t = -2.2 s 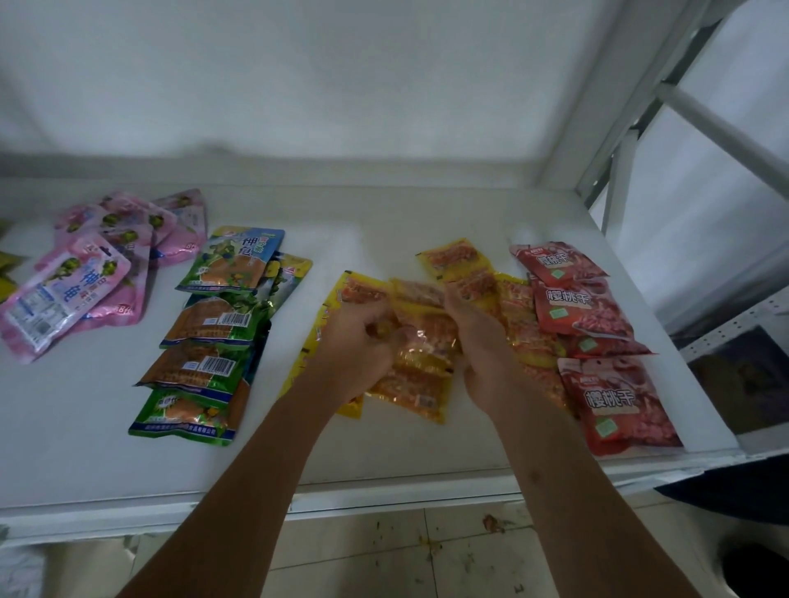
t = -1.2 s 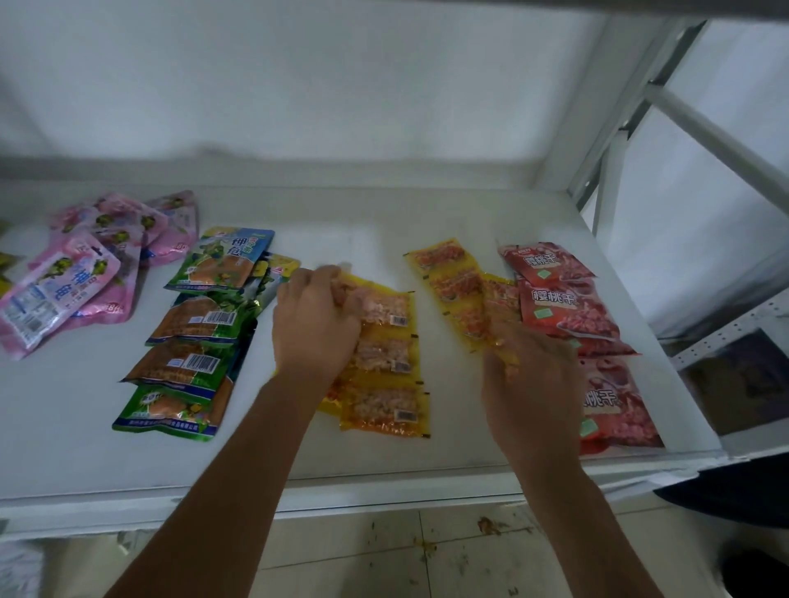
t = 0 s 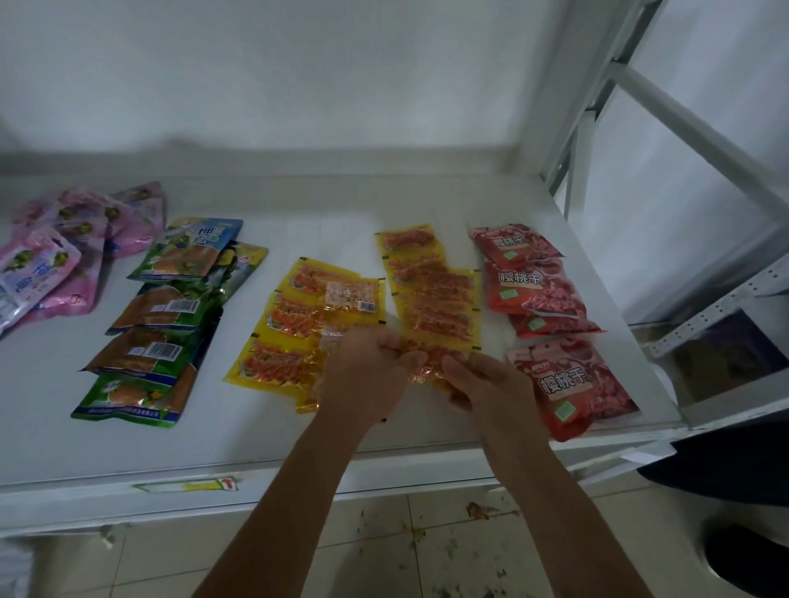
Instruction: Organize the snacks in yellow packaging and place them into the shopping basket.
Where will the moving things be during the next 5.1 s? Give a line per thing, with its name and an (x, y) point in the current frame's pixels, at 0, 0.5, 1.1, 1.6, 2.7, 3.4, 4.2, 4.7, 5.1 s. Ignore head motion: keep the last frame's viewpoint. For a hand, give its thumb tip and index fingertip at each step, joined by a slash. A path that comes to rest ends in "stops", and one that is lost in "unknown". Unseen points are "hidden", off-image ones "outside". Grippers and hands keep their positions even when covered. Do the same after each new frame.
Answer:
yellow snack strip: (438, 324) (438, 325) (437, 346) (430, 362) (367, 313) (340, 312) stops
yellow snack strip: (413, 259) (413, 259) (413, 259) (413, 259) (418, 274) (435, 281) (440, 306) (444, 321) (450, 326)
left hand: (426, 353)/(419, 361) (426, 349)/(415, 357) (428, 309)/(405, 340) (428, 333)/(399, 353) (338, 266)/(339, 281) (448, 291)/(425, 321) (448, 320)/(436, 340) (436, 286)/(428, 315) (445, 305)/(433, 328)
right hand: (444, 361)/(444, 358) (456, 327)/(444, 340) (455, 316)/(444, 330) (458, 301)/(449, 305) (448, 283)/(451, 291) (462, 295)/(457, 299) (457, 292)/(449, 299) (458, 296)/(452, 309) (459, 271)/(441, 289)

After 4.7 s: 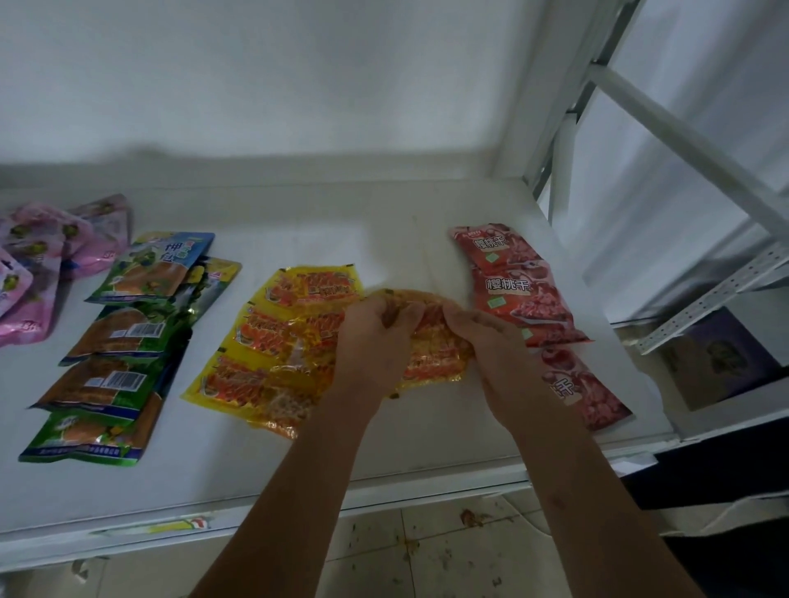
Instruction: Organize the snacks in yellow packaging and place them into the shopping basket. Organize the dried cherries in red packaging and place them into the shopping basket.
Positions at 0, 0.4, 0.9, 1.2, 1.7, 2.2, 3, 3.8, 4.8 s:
yellow snack strip: (428, 335) (434, 341) (420, 361) (409, 354) (400, 351) stops
red dried cherry packet: (582, 388) (582, 388) (582, 388) (582, 388) (559, 408) (559, 396) (580, 380) (599, 403) (599, 403)
red dried cherry packet: (521, 295) (521, 295) (521, 295) (521, 295) (521, 295) (521, 295) (521, 295) (539, 282) (514, 315)
left hand: (418, 301)/(410, 331) (428, 321)/(415, 346) (416, 289)/(413, 295) (396, 290)/(388, 279) (524, 399)/(514, 406) (531, 392)/(524, 393) (544, 386)/(509, 404) (522, 273)/(495, 318) (503, 306)/(496, 324)
right hand: (441, 310)/(436, 324) (441, 285)/(423, 302) (438, 303)/(430, 306) (420, 310)/(424, 300) (556, 400)/(579, 403) (546, 392)/(539, 392) (553, 379)/(580, 401) (559, 307)/(561, 307) (558, 294)/(552, 338)

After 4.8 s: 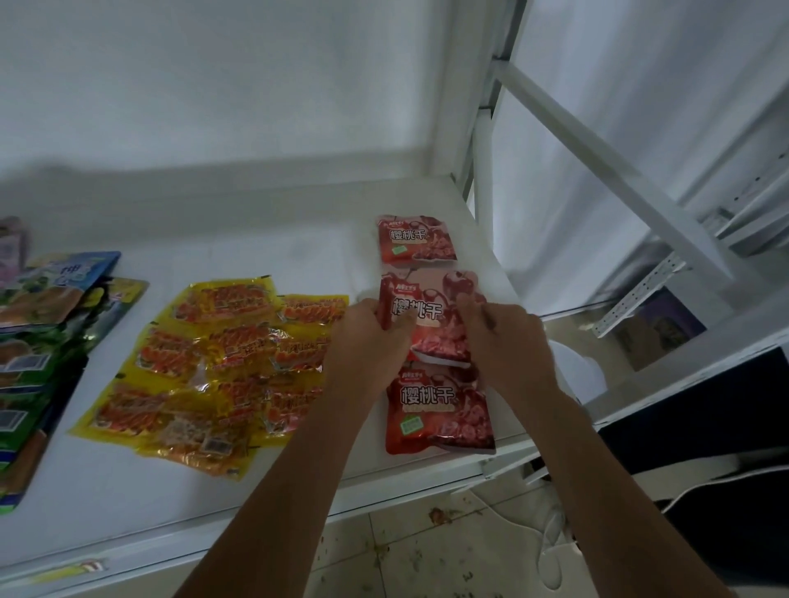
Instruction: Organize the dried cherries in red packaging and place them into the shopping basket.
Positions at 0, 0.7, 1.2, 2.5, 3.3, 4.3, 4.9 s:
red dried cherry packet: (428, 314) (446, 317) (495, 246) (441, 273) (418, 296) (418, 296) hidden
red dried cherry packet: (415, 239) (415, 239) (415, 239) (415, 239) (428, 225) outside hidden
left hand: (412, 306)/(408, 325) (420, 319)/(396, 304) (460, 259)/(449, 262) (423, 275)/(425, 281) (416, 226)/(392, 239) outside unknown
right hand: (463, 290)/(466, 334) (486, 293)/(497, 297) (533, 273)/(531, 263) (453, 292)/(448, 293) (425, 226)/(449, 230) (2, 375)/(26, 416) unknown

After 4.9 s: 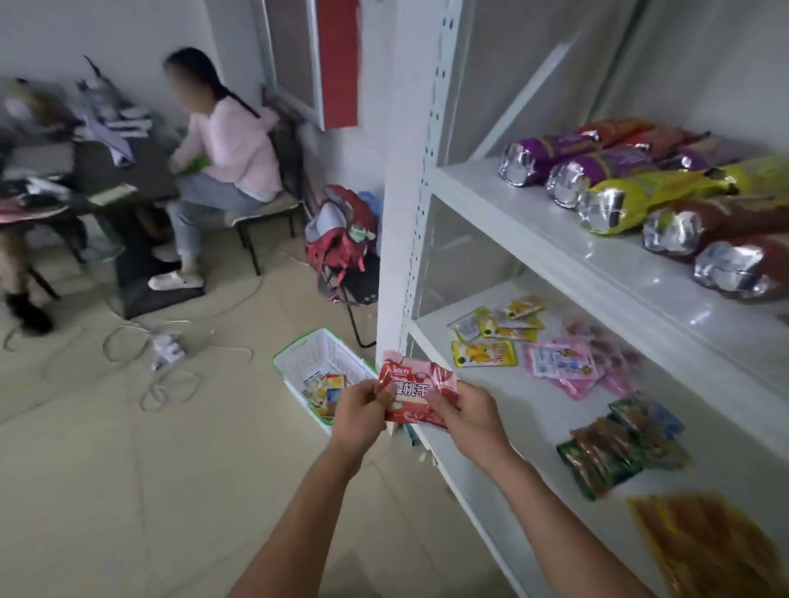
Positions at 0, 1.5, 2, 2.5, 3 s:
red dried cherry packet: (417, 390) (309, 277) (305, 284) (314, 354) (323, 375)
left hand: (391, 389)/(394, 406) (294, 282)/(296, 289) (295, 288)/(293, 298) (308, 361)/(306, 363) (316, 383)/(315, 386)
right hand: (427, 390)/(433, 402) (314, 284)/(322, 290) (312, 290)/(318, 297) (331, 362)/(327, 361) (338, 379)/(342, 380)

